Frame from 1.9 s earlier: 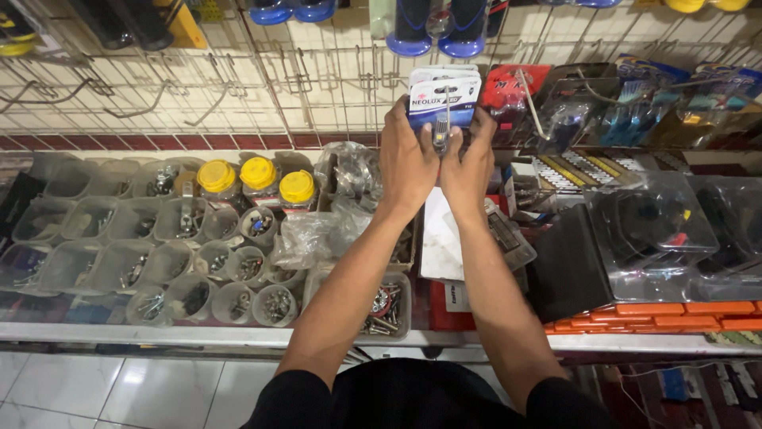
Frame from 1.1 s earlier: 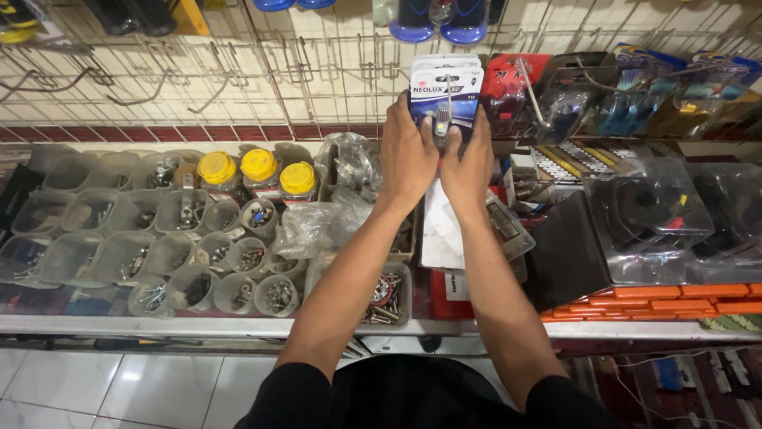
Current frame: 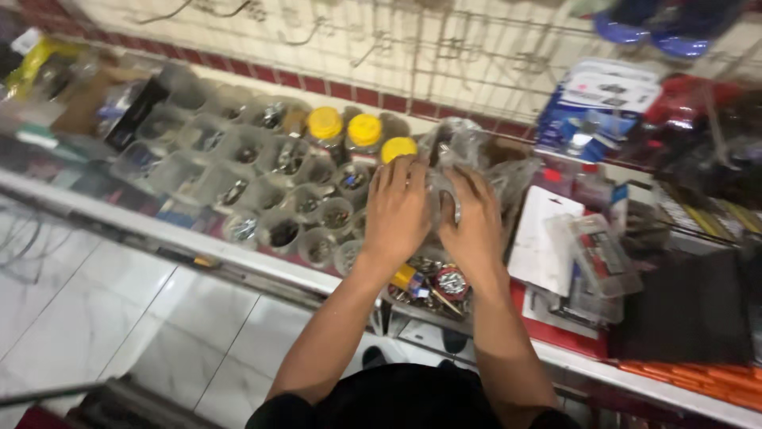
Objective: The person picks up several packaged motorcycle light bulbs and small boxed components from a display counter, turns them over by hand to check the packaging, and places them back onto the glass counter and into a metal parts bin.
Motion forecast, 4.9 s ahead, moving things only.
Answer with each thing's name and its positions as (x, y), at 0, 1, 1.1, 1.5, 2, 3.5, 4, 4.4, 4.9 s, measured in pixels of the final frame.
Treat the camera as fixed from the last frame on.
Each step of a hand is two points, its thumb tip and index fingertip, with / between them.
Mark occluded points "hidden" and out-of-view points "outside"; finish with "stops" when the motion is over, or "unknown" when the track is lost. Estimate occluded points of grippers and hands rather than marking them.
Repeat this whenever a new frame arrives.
left hand: (429, 194)/(423, 156) (343, 390)/(310, 379) outside/(304, 422) outside outside unknown
right hand: (448, 197)/(448, 169) (355, 389)/(328, 376) (353, 427)/(322, 421) outside outside unknown

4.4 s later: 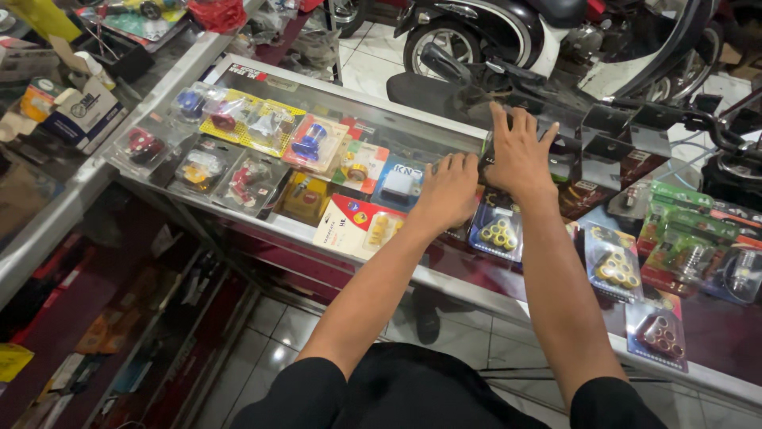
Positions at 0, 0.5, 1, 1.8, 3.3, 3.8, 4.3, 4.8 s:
black and green Luximos box: hidden (502, 154) (489, 162) (465, 192) outside outside outside outside
left hand: (471, 191)/(472, 162) (461, 197)/(466, 162) (470, 189)/(458, 130) (429, 210)/(422, 161) outside outside outside outside
right hand: (489, 169)/(498, 104) (483, 167)/(488, 128) (482, 181)/(489, 127) (426, 196)/(470, 149) outside outside outside outside

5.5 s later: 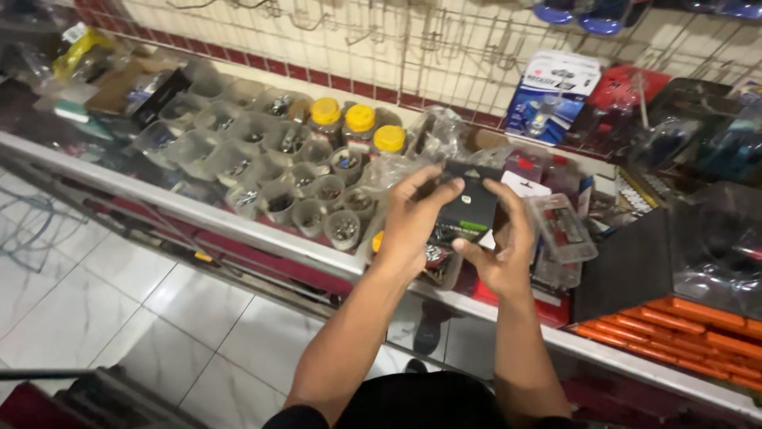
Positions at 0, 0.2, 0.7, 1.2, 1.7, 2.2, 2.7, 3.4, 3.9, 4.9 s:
black and green Luximos box: (463, 209) (478, 165) (482, 126) (480, 126) (484, 95) (495, 76) (497, 74) (496, 76) (485, 80) (485, 80)
left hand: (459, 185)/(458, 171) (473, 135)/(474, 126) (477, 89)/(477, 83) (483, 84)/(491, 78) (481, 57)/(477, 59) (490, 69)/(498, 41) (500, 63)/(501, 39) (488, 78)/(493, 42) (473, 107)/(460, 63) (354, 282)/(329, 255)
right hand: (449, 242)/(485, 184) (467, 196)/(509, 133) (473, 155)/(509, 87) (465, 149)/(505, 86) (477, 117)/(505, 65) (473, 91)/(498, 58) (458, 97)/(507, 60) (464, 105)/(506, 61) (469, 139)/(509, 86) (362, 270)/(353, 241)

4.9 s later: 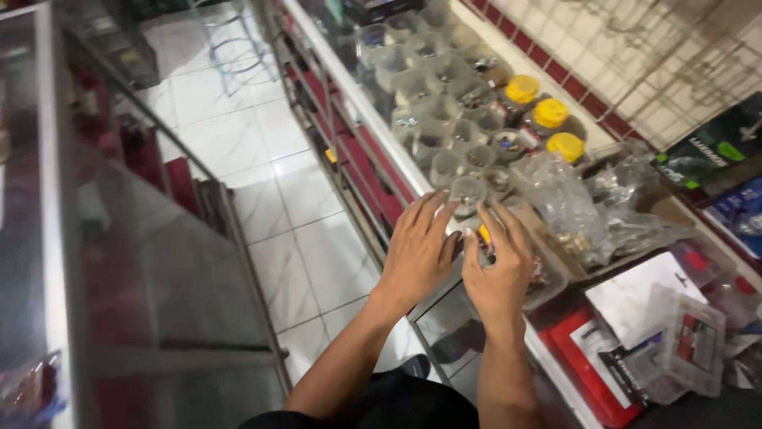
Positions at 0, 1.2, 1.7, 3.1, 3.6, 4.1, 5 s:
left hand: (455, 237)/(453, 201) (242, 387)/(207, 370) (183, 415)/(131, 415) outside outside outside outside
right hand: (470, 232)/(482, 203) (236, 389)/(216, 367) (181, 406)/(148, 393) outside outside outside outside

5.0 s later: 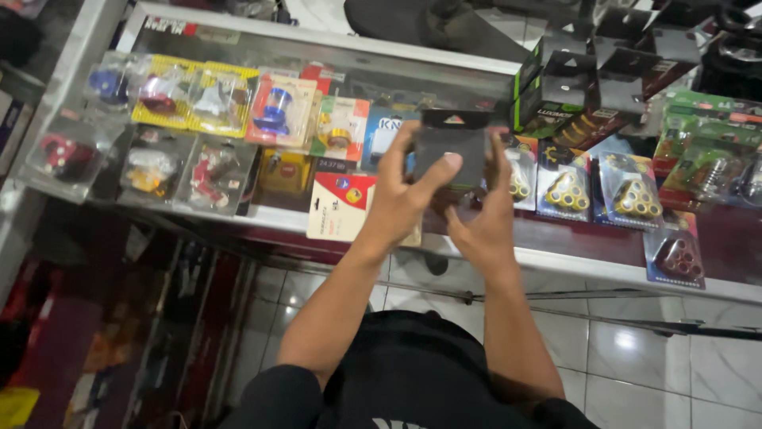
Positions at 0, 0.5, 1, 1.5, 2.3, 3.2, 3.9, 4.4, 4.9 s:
black and green Luximos box: (452, 155) (363, 122) (343, 121) (342, 125) (403, 132) (499, 209) (500, 207) (498, 210) (546, 236)
red and white pack of yellow rollers: (357, 209) (357, 209) (369, 208) (325, 203) (316, 195) stops
left hand: (454, 160)/(445, 128) (363, 128)/(357, 105) (340, 127)/(336, 98) (342, 135)/(335, 105) (412, 140)/(397, 113) (499, 207)/(490, 191) (502, 189)/(496, 181) (495, 188)/(486, 181) (556, 246)/(542, 203)
right hand: (445, 205)/(495, 138) (378, 251)/(393, 189) (386, 244)/(390, 189) (349, 245)/(353, 186) (365, 242)/(364, 212) (532, 202)/(535, 186) (526, 193)/(526, 178) (516, 205)/(536, 169) (545, 268)/(587, 216)

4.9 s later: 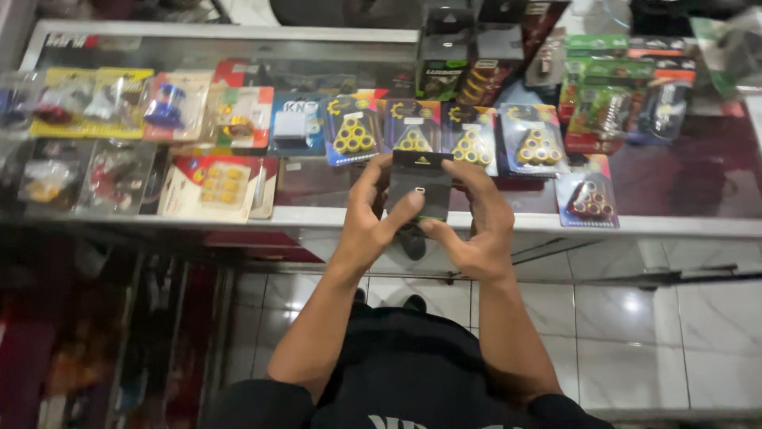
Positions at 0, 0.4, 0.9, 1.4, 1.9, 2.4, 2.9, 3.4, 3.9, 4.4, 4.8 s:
black and green Luximos box: (419, 191) (434, 204) (451, 276) (540, 421) outside outside outside outside outside hidden outside
left hand: (419, 198)/(410, 159) (429, 240)/(431, 177) (437, 304)/(463, 256) outside/(572, 410) outside outside outside outside unknown
right hand: (419, 223)/(446, 164) (436, 224)/(462, 190) (447, 300)/(477, 278) outside outside outside outside outside outside unknown

